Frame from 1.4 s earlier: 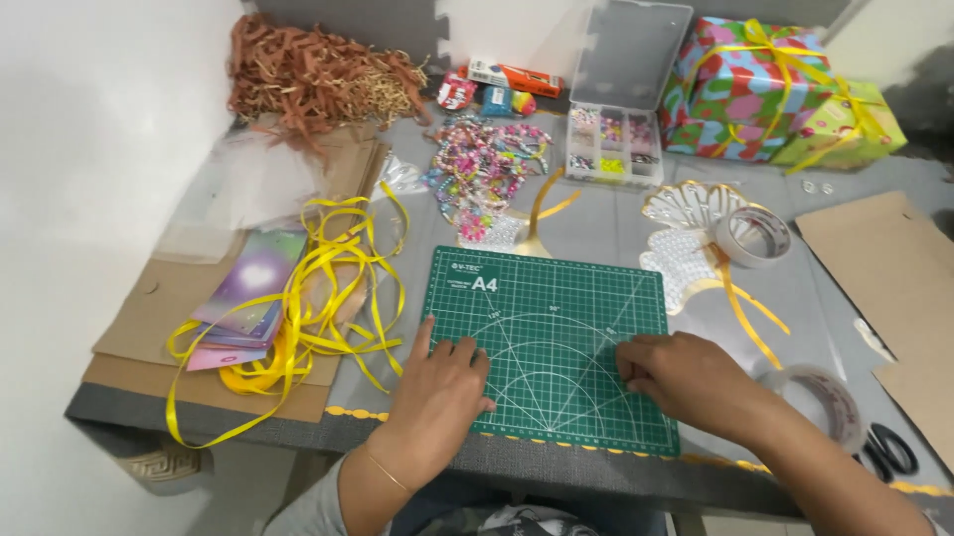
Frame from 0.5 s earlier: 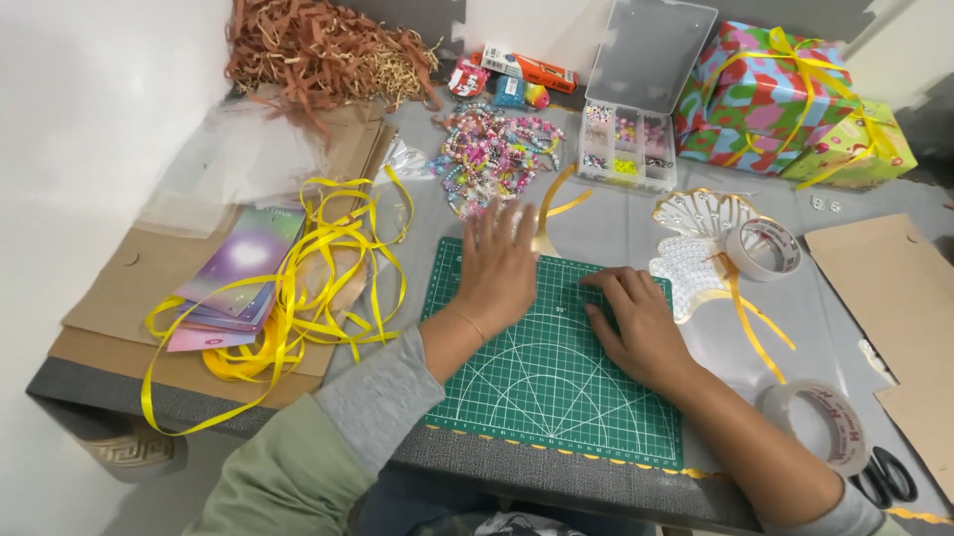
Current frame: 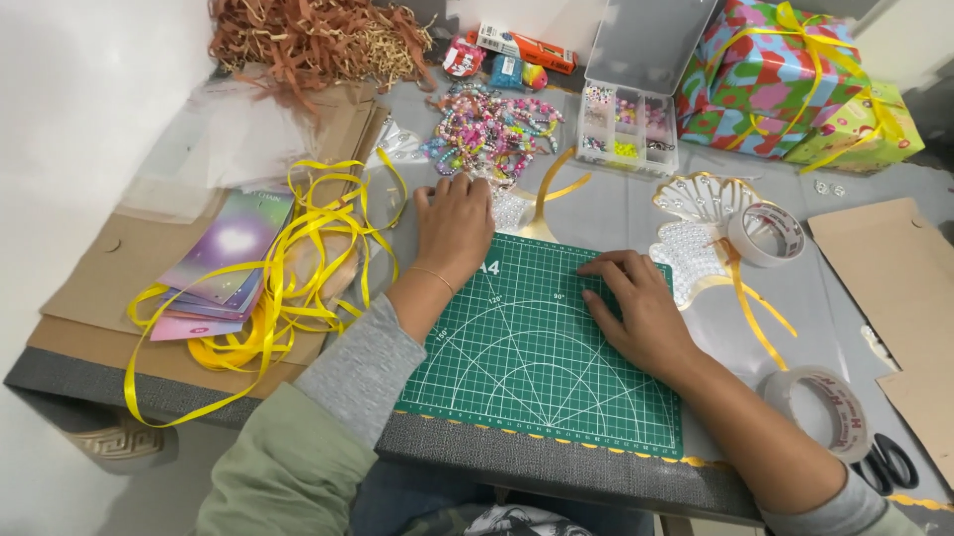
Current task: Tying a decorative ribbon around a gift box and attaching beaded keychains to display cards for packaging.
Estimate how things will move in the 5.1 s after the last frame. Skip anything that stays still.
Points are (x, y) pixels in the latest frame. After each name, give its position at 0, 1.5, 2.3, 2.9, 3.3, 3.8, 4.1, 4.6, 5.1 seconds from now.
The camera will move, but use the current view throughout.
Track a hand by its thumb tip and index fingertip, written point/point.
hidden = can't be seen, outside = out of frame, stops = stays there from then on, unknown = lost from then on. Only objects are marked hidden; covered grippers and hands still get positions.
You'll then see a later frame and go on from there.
pink beaded keychain with flower charm: hidden (549, 298) (564, 306) (505, 212) (432, 161) (421, 159) (424, 160) (443, 184) hidden
pale beaded keychain with yellow-green charm: hidden hidden (565, 344) (562, 348) (562, 276) (502, 152) (492, 170) hidden hidden
left hand: (483, 210)/(482, 209) (572, 282)/(580, 286) (589, 297)/(592, 304) (522, 187)/(535, 177) (437, 127)/(449, 133) (417, 129)/(430, 123) (420, 133)/(431, 128) (444, 159)/(448, 151) (467, 168)/(448, 130)
right hand: (586, 292)/(581, 273) (595, 297)/(590, 284) (614, 287)/(613, 278) (571, 325)/(560, 315) (576, 255)/(567, 235) (517, 129)/(503, 118) (492, 150)/(478, 146) (474, 166)/(476, 161) (514, 110)/(507, 112)

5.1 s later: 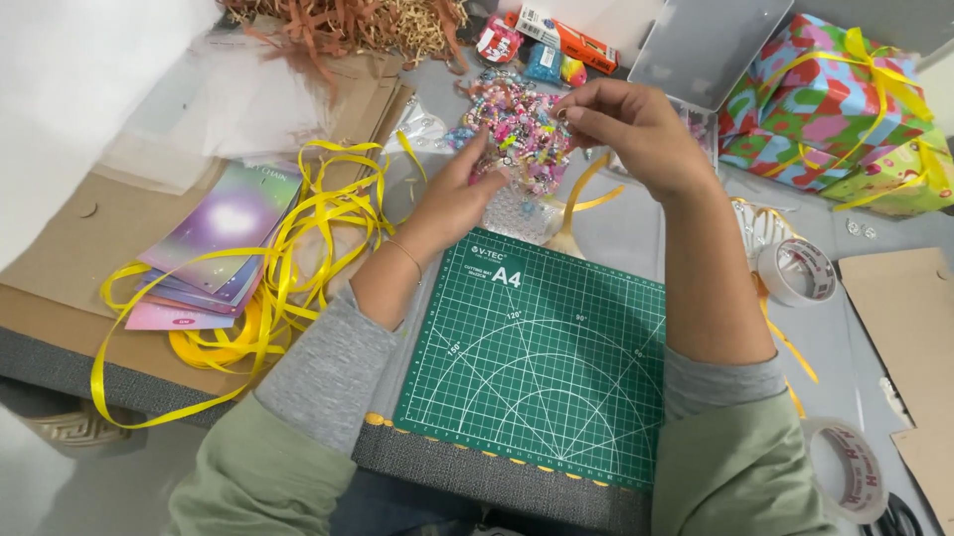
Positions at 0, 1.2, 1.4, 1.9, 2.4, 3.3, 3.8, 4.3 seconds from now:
left hand: (506, 169)/(486, 123) (538, 191)/(523, 185) (518, 197)/(512, 184) (495, 195)/(493, 164) (482, 192)/(475, 168) (486, 200)/(482, 175) (485, 191)/(475, 156) (470, 195)/(485, 172)
right hand: (570, 112)/(561, 114) (601, 101)/(604, 96) (566, 127)/(561, 124) (559, 148)/(527, 148) (513, 152)/(505, 145) (528, 123)/(525, 118) (574, 96)/(571, 107) (518, 113)/(505, 107)

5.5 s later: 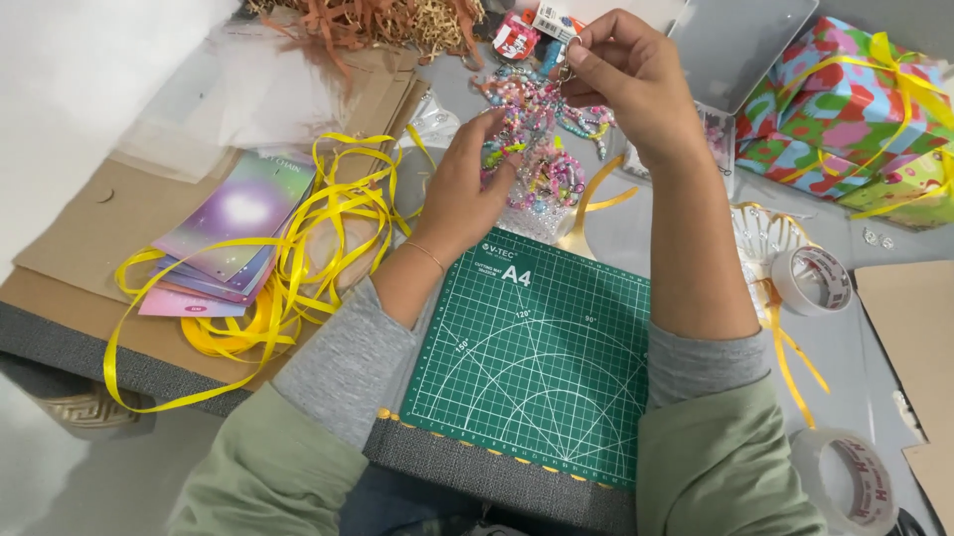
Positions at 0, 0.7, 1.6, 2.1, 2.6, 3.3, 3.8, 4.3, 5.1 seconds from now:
pink, white and blue beaded keychain: (546, 112) (545, 115) (581, 111) (534, 161) (558, 169) (564, 164) (575, 157) (569, 145) (574, 132)
tangled bunch of beaded keychains: (537, 146) (536, 142) (534, 138) (531, 122) stops
left hand: (513, 158)/(503, 112) (528, 150)/(526, 144) (517, 158)/(523, 144) (506, 161)/(544, 129) (545, 185)/(578, 178) (556, 191)/(576, 194) (561, 197)/(588, 189) (548, 187)/(570, 181) (542, 183)/(549, 184)
right hand: (569, 49)/(579, 58) (579, 47)/(590, 59) (572, 52)/(581, 58) (554, 95)/(558, 94) (581, 65)/(583, 73) (586, 61)/(589, 67) (584, 61)/(589, 70) (587, 56)/(590, 64) (600, 49)/(605, 56)

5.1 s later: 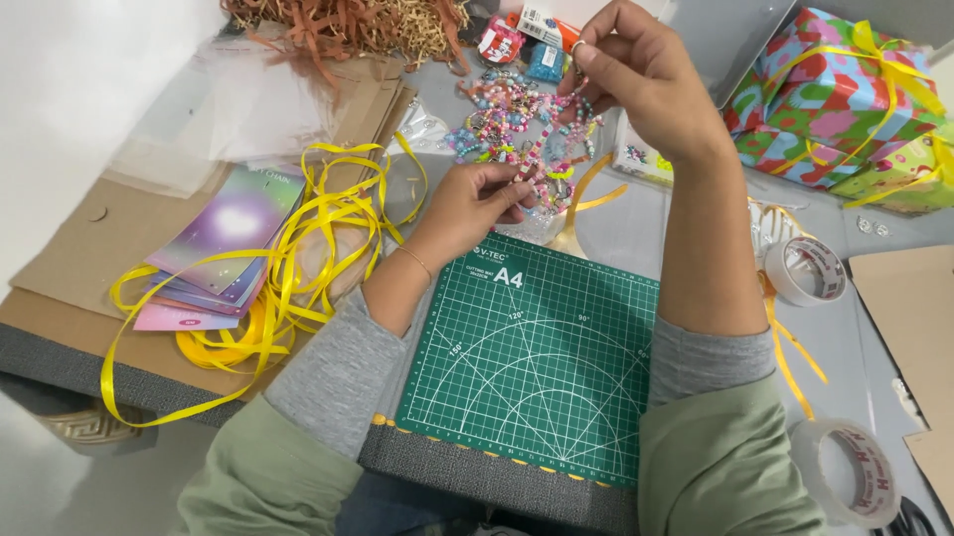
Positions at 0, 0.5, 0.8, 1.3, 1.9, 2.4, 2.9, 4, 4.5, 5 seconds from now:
pink, white and blue beaded keychain: (558, 134) (573, 107) (580, 109) hidden hidden hidden hidden hidden hidden hidden
tangled bunch of beaded keychains: (511, 131) (511, 131) (511, 131) (511, 131) (502, 146) (512, 140) (523, 148) (516, 143) stops
left hand: (529, 185)/(537, 186) (515, 185)/(524, 183) (487, 161)/(499, 156) (472, 154)/(489, 149) (513, 221)/(516, 211) (517, 214)/(516, 185) (490, 166)/(497, 119) (494, 183)/(502, 117) (527, 183)/(545, 172) (532, 189)/(550, 182)
right hand: (578, 52)/(584, 58) (606, 31)/(613, 35) (621, 18)/(626, 29) (541, 108)/(533, 87) (550, 118)/(533, 116) (542, 104)/(539, 108) (582, 47)/(587, 48) (564, 38)/(570, 40) (589, 22)/(590, 26) (589, 20)/(589, 26)

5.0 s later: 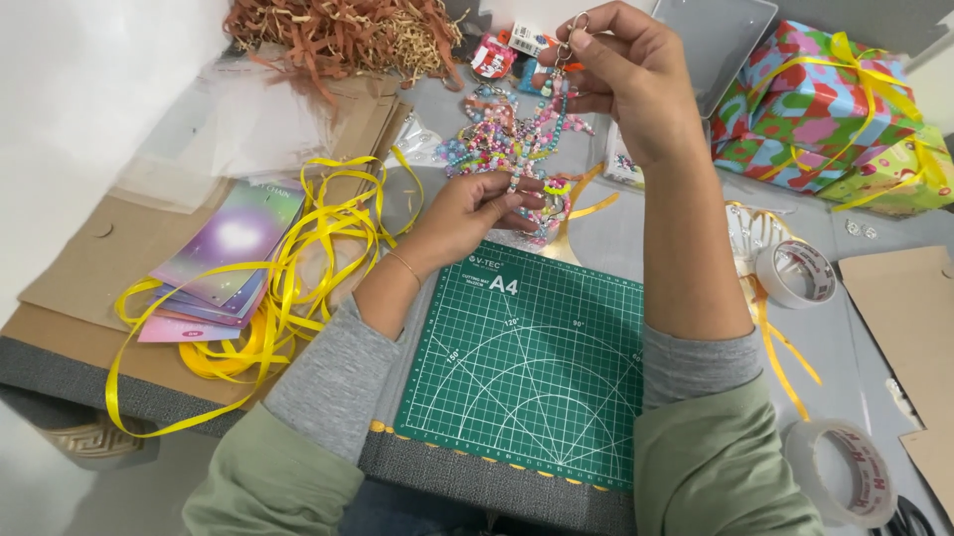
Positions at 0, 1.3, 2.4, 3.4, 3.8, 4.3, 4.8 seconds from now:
purple and green display card: (232, 241) (232, 241) (232, 241) (266, 208) (173, 149) (576, 281) (596, 333)
blue and pastel beaded keychain: (540, 131) (466, 178) (737, 296) (613, 344) (622, 340) (677, 338) (650, 347)
left hand: (524, 197)/(541, 191) (470, 138)/(491, 147) (515, 204)/(555, 199) (299, 237)/(210, 179) (232, 188)/(125, 102) (598, 247)/(569, 217) (612, 299)/(606, 273)
right hand: (571, 37)/(572, 42) (520, 136)/(513, 146) (722, 177)/(706, 177) (580, 349)/(578, 330) (586, 341)/(593, 325) (688, 291)/(685, 270) (649, 309)/(651, 296)

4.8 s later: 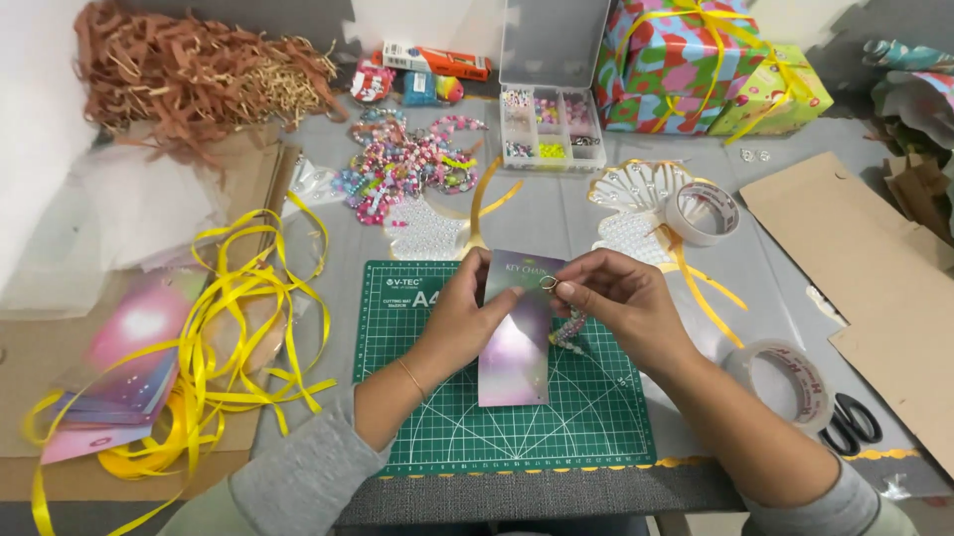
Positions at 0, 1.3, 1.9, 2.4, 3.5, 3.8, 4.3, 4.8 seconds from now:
purple and green display card: (516, 328) (518, 345) (520, 352) (523, 349) (540, 315) stops
blue and pastel beaded keychain: (568, 328) (563, 337) (562, 307) (556, 297) (564, 291) (564, 288) (569, 285) (578, 299)
left hand: (523, 291)/(513, 267) (524, 289)/(524, 291) (520, 293)/(524, 298) (515, 286)/(523, 294) (518, 290)/(520, 257) (523, 295)/(529, 259) (519, 295)/(523, 259) (519, 297)/(521, 259)
right hand: (558, 292)/(557, 278) (545, 291)/(543, 280) (534, 299)/(541, 283) (541, 288)/(538, 263) (543, 288)/(539, 262) (549, 285)/(546, 259) (552, 281)/(552, 256) (546, 286)/(552, 266)

